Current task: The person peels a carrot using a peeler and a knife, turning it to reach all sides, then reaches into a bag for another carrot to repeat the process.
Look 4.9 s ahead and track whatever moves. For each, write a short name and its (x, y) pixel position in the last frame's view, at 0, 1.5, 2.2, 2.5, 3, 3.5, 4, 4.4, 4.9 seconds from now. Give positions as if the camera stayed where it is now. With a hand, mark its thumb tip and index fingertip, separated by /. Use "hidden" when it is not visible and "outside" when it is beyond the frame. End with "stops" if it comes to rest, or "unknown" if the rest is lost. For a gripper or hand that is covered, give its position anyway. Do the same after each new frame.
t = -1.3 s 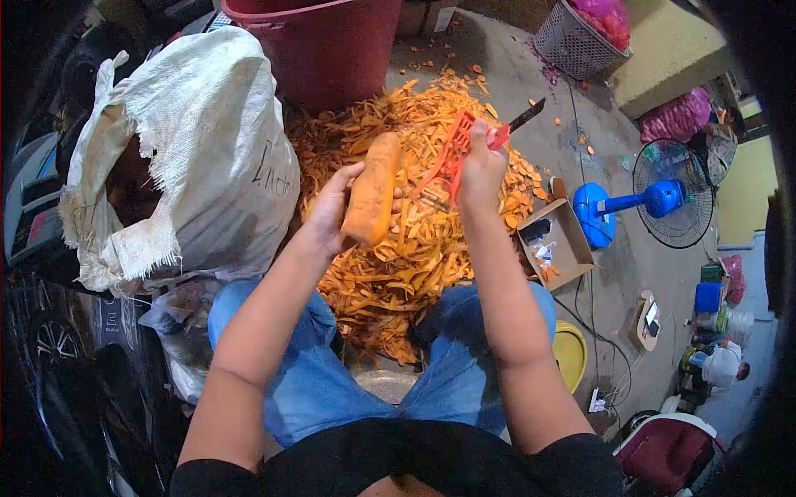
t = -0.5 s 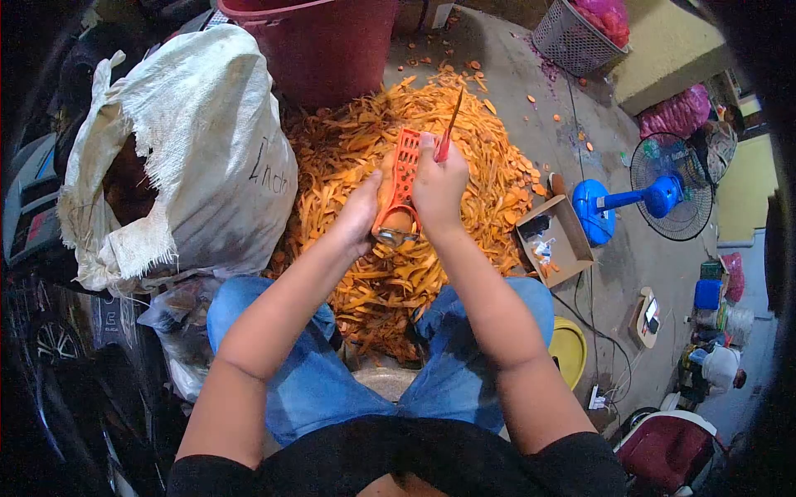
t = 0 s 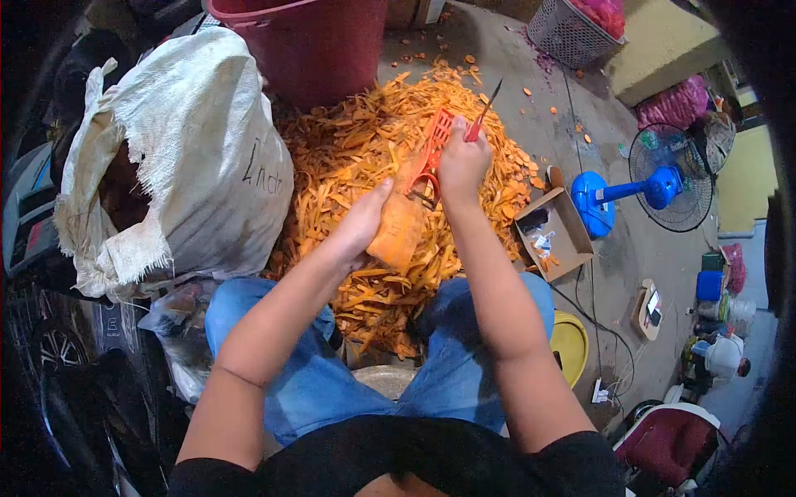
large orange carrot: (403, 216) (372, 189) (395, 219) (395, 233) (366, 195) (369, 192) (391, 219) (382, 204) (379, 198)
orange-red plastic peeler: (432, 155) (389, 180) (428, 154) (470, 143) (449, 150) (388, 181) (423, 155) (445, 146) (394, 180)
red-handled knife: (481, 116) (447, 133) (482, 115) (524, 120) (507, 115) (442, 126) (467, 132) (506, 115) (444, 129)
left hand: (390, 179)/(414, 199) (357, 163)/(389, 165) (382, 184)/(410, 202) (385, 199)/(412, 229) (348, 168)/(385, 181) (361, 166)/(391, 171) (376, 184)/(403, 195) (371, 178)/(395, 191) (374, 172)/(400, 176)
right hand: (462, 120)/(456, 134) (415, 132)/(408, 147) (455, 119)/(448, 137) (497, 118)/(486, 133) (483, 115)/(471, 130) (411, 130)/(404, 146) (460, 118)/(451, 129) (471, 117)/(462, 127) (420, 135)/(414, 149)

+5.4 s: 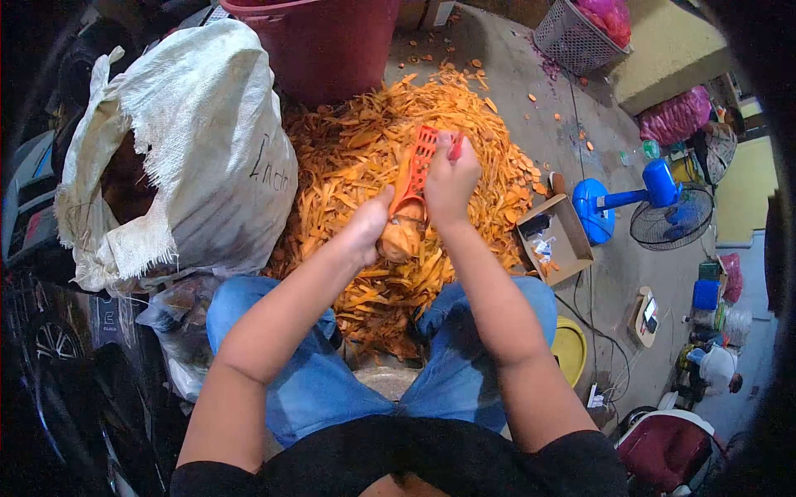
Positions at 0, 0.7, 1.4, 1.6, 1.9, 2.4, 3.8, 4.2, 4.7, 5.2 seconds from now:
large orange carrot: (403, 214) (427, 254) (388, 197) (406, 221) (427, 254) (395, 210) (417, 236) (397, 208) (390, 198) (406, 228)
orange-red plastic peeler: (417, 171) (487, 154) (406, 181) (429, 165) (485, 152) (438, 158) (485, 141) (452, 151) (441, 159) (467, 145)
red-handled knife: (458, 144) (537, 134) (460, 135) (471, 139) (529, 138) (500, 120) (537, 121) (517, 116) (508, 120) (517, 124)
left hand: (393, 186)/(419, 194) (425, 224)/(441, 240) (384, 173)/(410, 178) (399, 197)/(419, 214) (424, 224)/(440, 241) (387, 184)/(408, 198) (409, 211)/(426, 231) (418, 221)/(410, 187) (381, 174)/(399, 185) (400, 199)/(419, 218)
right hand: (443, 135)/(439, 152) (512, 134)/(503, 147) (434, 138)/(428, 156) (456, 133)/(451, 144) (507, 136)/(500, 146) (469, 121)/(460, 134) (513, 120)/(504, 129) (488, 110)/(476, 124) (472, 121)/(463, 128) (500, 118)/(490, 129)

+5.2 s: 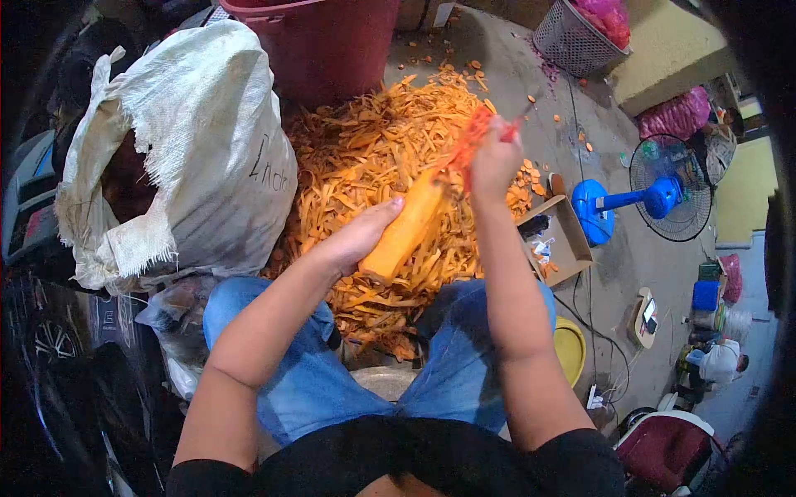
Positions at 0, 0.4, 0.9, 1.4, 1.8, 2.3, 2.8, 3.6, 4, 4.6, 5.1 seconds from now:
large orange carrot: (404, 227) (382, 191) (379, 181) (385, 198) (374, 182) (404, 168) (396, 164) (358, 149) (364, 154) (377, 161) (369, 155)
orange-red plastic peeler: (465, 145) (455, 175) (429, 213) (432, 217) (379, 252) (423, 204) (426, 199) (412, 225) (410, 221) (430, 198) (430, 193)
red-handled knife: (515, 124) (466, 138) (410, 173) (421, 169) (436, 149) (456, 122) (443, 129) (378, 181) (387, 173) (416, 144) (419, 141)
left hand: (398, 198)/(417, 218) (402, 212)/(395, 180) (393, 207)/(385, 176) (391, 224)/(393, 188) (405, 206)/(395, 169) (381, 209)/(379, 150) (395, 212)/(379, 167) (366, 195)/(355, 157) (368, 202)/(353, 160) (382, 209)/(369, 160) (376, 200)/(365, 161)
right hand: (498, 118)/(488, 129) (470, 125)/(464, 132) (429, 184)/(435, 180) (424, 179)/(426, 176) (351, 208)/(349, 202) (437, 140)/(419, 143) (423, 156)/(414, 144) (404, 188)/(413, 186) (409, 178)/(419, 178) (441, 166)/(447, 161) (431, 158)/(449, 161)

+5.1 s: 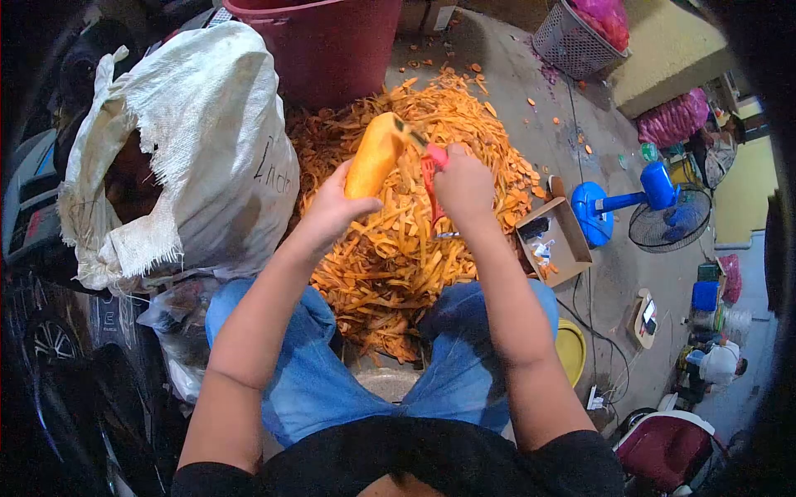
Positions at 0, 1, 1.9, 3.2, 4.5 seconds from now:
large orange carrot: (374, 158) (374, 171) (371, 194) (369, 197) (374, 206)
orange-red plastic peeler: (434, 195) (428, 199) (437, 222) (425, 208) (423, 218)
red-handled knife: (423, 144) (439, 154) (418, 194) (421, 168) (407, 182)
left hand: (381, 203)/(371, 163) (382, 210)/(390, 167) (390, 221)/(398, 191) (383, 229)/(389, 187) (388, 239)/(388, 207)
right hand: (435, 161)/(452, 164) (431, 167)/(433, 162) (429, 188)/(433, 182) (417, 175)/(421, 170) (414, 192)/(415, 180)

